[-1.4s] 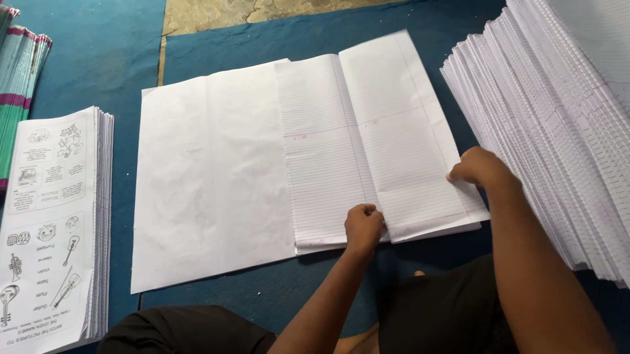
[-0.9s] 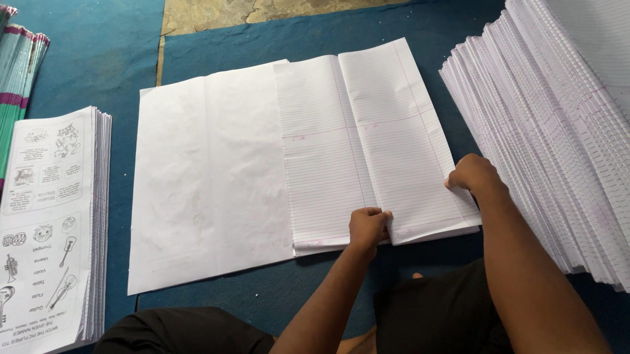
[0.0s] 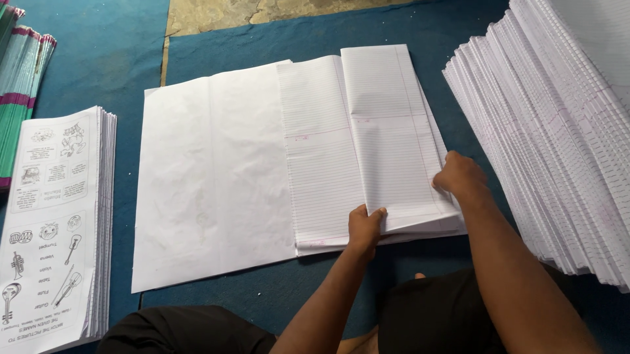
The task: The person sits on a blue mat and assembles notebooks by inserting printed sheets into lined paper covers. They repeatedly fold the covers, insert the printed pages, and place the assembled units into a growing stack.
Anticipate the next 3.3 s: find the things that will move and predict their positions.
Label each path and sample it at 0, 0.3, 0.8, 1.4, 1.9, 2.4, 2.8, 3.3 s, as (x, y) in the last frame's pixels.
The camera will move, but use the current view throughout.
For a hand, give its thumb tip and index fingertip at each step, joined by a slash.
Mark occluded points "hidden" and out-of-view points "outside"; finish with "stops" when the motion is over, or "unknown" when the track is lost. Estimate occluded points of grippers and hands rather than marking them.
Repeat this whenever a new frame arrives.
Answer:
folded section of lined paper: (396, 136) (392, 134) (383, 135) (322, 131) (272, 158) (272, 164) stops
left hand: (383, 209)/(382, 210) (374, 208)/(375, 207) (359, 208)/(363, 209) (250, 208)/(253, 224) (157, 238)/(146, 243) (164, 244)/(155, 247) (163, 245)/(147, 247) (161, 240)/(156, 247)
right hand: (435, 184)/(450, 161) (422, 169)/(443, 167) (409, 167)/(415, 159) (352, 167)/(353, 156) (302, 189)/(304, 178) (301, 196)/(306, 185) stops

